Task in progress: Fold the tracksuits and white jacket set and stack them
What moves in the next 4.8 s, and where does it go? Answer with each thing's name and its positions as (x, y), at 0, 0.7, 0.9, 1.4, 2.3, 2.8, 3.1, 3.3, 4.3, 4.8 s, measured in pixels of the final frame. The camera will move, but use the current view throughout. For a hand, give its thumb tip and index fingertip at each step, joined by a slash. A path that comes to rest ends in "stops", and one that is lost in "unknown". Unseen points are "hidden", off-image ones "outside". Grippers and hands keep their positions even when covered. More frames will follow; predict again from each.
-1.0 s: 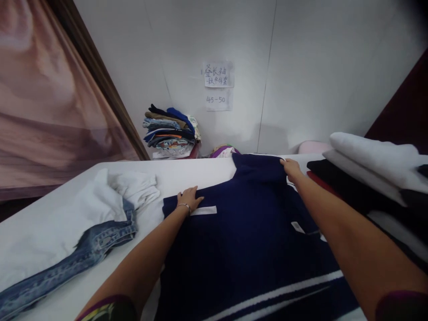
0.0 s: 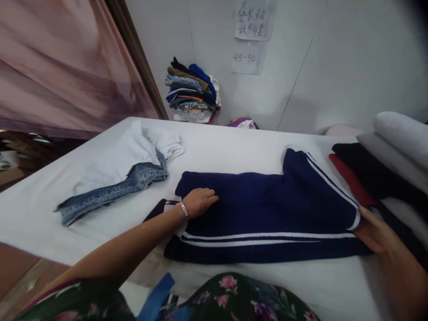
navy tracksuit top with white stripes: (257, 214) (266, 217) (256, 220) (262, 221) (265, 232) (270, 221) (253, 211) (250, 210) (258, 213) (255, 215)
left hand: (210, 202)/(217, 201) (194, 209)/(205, 206) (194, 204)/(205, 195) (221, 189)/(222, 181) (319, 244)/(312, 230) (276, 193)/(271, 178) unknown
right hand: (353, 208)/(346, 203) (368, 215)/(362, 205) (363, 214)/(352, 210) (352, 195)/(346, 186) (343, 227)/(319, 207) (324, 187)/(318, 183) (317, 180)/(313, 178) (318, 179)/(316, 178) (277, 224)/(272, 209) (287, 226)/(282, 223)

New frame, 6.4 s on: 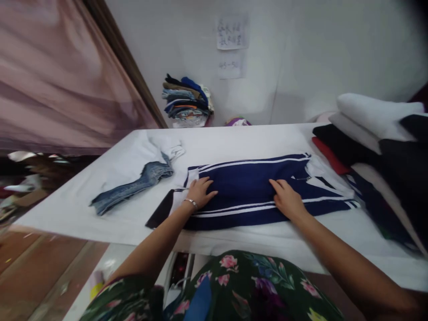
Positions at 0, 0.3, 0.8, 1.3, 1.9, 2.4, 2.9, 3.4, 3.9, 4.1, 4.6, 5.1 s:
navy tracksuit top with white stripes: (251, 190) (252, 193) (253, 193) (253, 191) (246, 190) (242, 188) (241, 186) (244, 186) (246, 180) (246, 181) (247, 181) (250, 181)
left hand: (216, 191)/(214, 182) (217, 194)/(214, 183) (218, 193)/(214, 185) (200, 183)/(200, 179) (190, 168)/(188, 170) (212, 174)/(209, 166) (212, 176)/(209, 169) (211, 175)/(209, 169) (285, 172)/(285, 168) (301, 175)/(294, 167) (283, 159)/(281, 162) (296, 167)/(297, 166)
right hand: (277, 194)/(270, 181) (279, 199)/(272, 190) (273, 202)/(265, 191) (250, 204)/(247, 192) (247, 203)/(244, 190) (254, 185)/(253, 173) (274, 164)/(282, 158) (317, 168)/(325, 162) (313, 167)/(314, 158) (312, 166)/(313, 158) (297, 170)/(293, 165) (297, 170)/(292, 172)

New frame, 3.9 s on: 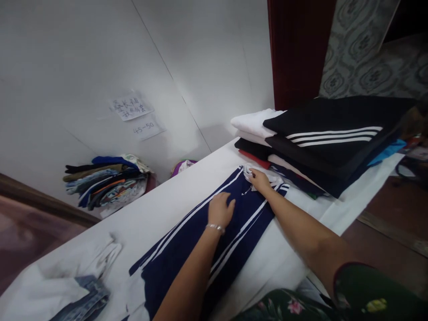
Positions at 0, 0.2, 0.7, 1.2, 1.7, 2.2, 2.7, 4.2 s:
navy tracksuit top with white stripes: (207, 232) (209, 231) (211, 230) (212, 229) (211, 231) (213, 232) (209, 240) (220, 239)
left hand: (232, 200)/(231, 194) (248, 189)/(241, 185) (228, 184)/(229, 187) (240, 185)/(242, 183) (243, 191)/(243, 183) (233, 228)/(229, 216) (228, 255)/(222, 235) (161, 268)/(144, 269)
right hand: (252, 177)/(248, 169) (251, 176)/(247, 169) (243, 186)/(239, 184) (243, 187)/(242, 190) (237, 186)/(234, 181) (239, 189)/(238, 184) (254, 181)/(255, 175) unknown

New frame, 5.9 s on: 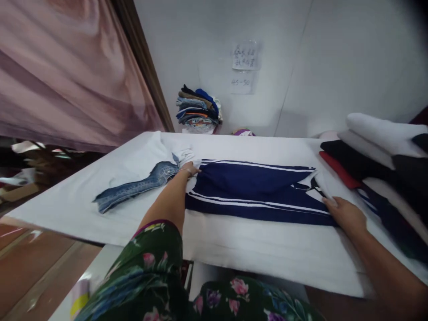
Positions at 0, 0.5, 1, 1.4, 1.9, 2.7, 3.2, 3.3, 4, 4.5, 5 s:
left hand: (203, 170)/(195, 162) (221, 179)/(219, 173) (231, 210)/(232, 205) (231, 204)/(230, 204) (229, 200)/(229, 199) (229, 200)/(227, 200) (225, 208)/(226, 202) (223, 207)/(225, 204) (223, 210)/(223, 209) (235, 203)/(238, 191) (238, 164)/(237, 161)
right hand: (323, 197)/(327, 201) (337, 200)/(338, 193) (321, 222)/(317, 211) (324, 217)/(317, 210) (321, 205)/(319, 203) (321, 206)/(315, 195) (348, 224)/(343, 208) (349, 226)/(341, 212) (354, 222)/(343, 218) (305, 216)/(301, 201) (313, 170)/(307, 167)

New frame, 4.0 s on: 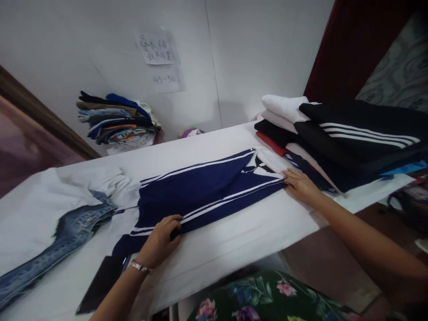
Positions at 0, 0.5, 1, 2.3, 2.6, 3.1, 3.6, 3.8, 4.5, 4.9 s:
navy tracksuit top with white stripes: (203, 194) (200, 196) (207, 196) (212, 197) (213, 195) (215, 193) stops
left hand: (180, 234)/(180, 232) (193, 217)/(193, 203) (184, 175)/(184, 171) (181, 173)/(179, 168) (186, 179)/(183, 172) (168, 175)/(159, 181) (171, 180)/(164, 174) (176, 188)/(169, 181) (175, 187)/(168, 180) (150, 200)/(146, 191)
right hand: (289, 185)/(282, 185) (257, 197)/(251, 185) (253, 154)/(249, 153) (242, 153)/(241, 148) (235, 165)/(234, 160) (235, 165)/(234, 160) (236, 165)/(235, 160) (237, 166)/(235, 160) (211, 193)/(207, 185) unknown

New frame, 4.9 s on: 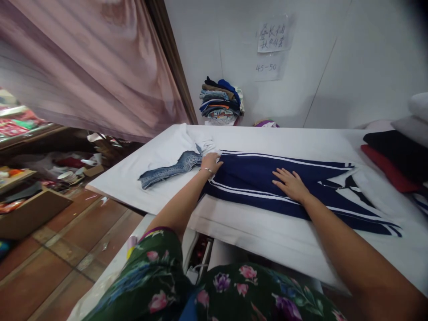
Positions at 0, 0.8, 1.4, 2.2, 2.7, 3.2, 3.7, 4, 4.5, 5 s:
navy tracksuit top with white stripes: (278, 183) (278, 184) (272, 181) (264, 179) (268, 181) (275, 181) stops
left hand: (225, 163)/(224, 156) (210, 175)/(205, 172) (238, 179)/(233, 168) unknown

